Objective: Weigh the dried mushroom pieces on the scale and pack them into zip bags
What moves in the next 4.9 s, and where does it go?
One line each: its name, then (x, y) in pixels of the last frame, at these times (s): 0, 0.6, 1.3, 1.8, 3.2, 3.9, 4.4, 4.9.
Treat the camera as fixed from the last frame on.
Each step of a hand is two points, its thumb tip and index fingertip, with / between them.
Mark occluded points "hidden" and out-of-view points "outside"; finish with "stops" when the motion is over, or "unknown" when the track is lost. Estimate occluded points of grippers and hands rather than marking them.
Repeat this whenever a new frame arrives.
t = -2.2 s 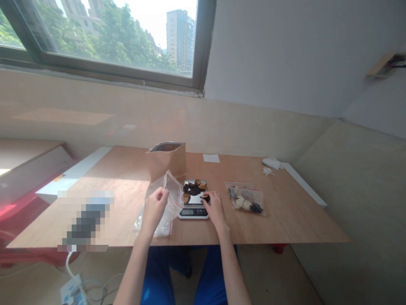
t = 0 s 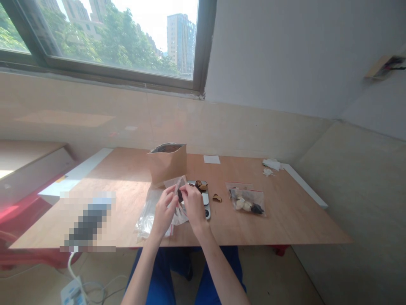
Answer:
clear zip bag: (177, 202) (171, 198) (172, 197) (176, 201) (179, 202) (181, 201) (182, 202) (186, 207)
small dark mushroom piece: (180, 196) (167, 200) (169, 201) (173, 201) hidden hidden hidden hidden
bunch of dried mushroom pieces: (193, 186) (189, 188) (188, 188) (181, 183) (177, 196) (180, 196) (181, 197) (185, 199)
brown dried mushroom slice: (202, 187) (202, 187) (202, 187) (202, 187) (202, 187) (199, 193) (199, 184) (191, 189)
left hand: (177, 195)/(182, 198) (162, 194)/(167, 193) (163, 196)/(163, 205) (169, 195)/(169, 204) (169, 192)/(168, 203) (171, 193)/(170, 203) (174, 194)/(174, 204) (179, 195)/(181, 201)
right hand: (183, 190)/(177, 194) (191, 186)/(185, 184) (185, 189)/(182, 186) (185, 177)/(185, 174) (199, 179)/(194, 176) (196, 193)/(194, 189) (201, 183)/(197, 184) (185, 188)/(185, 184)

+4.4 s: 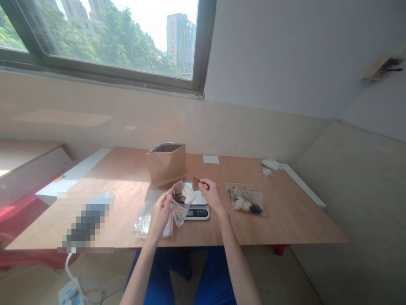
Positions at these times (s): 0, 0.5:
brown dried mushroom slice: (198, 184) (190, 189)
right hand: (200, 184)/(196, 184) (184, 188)/(184, 184)

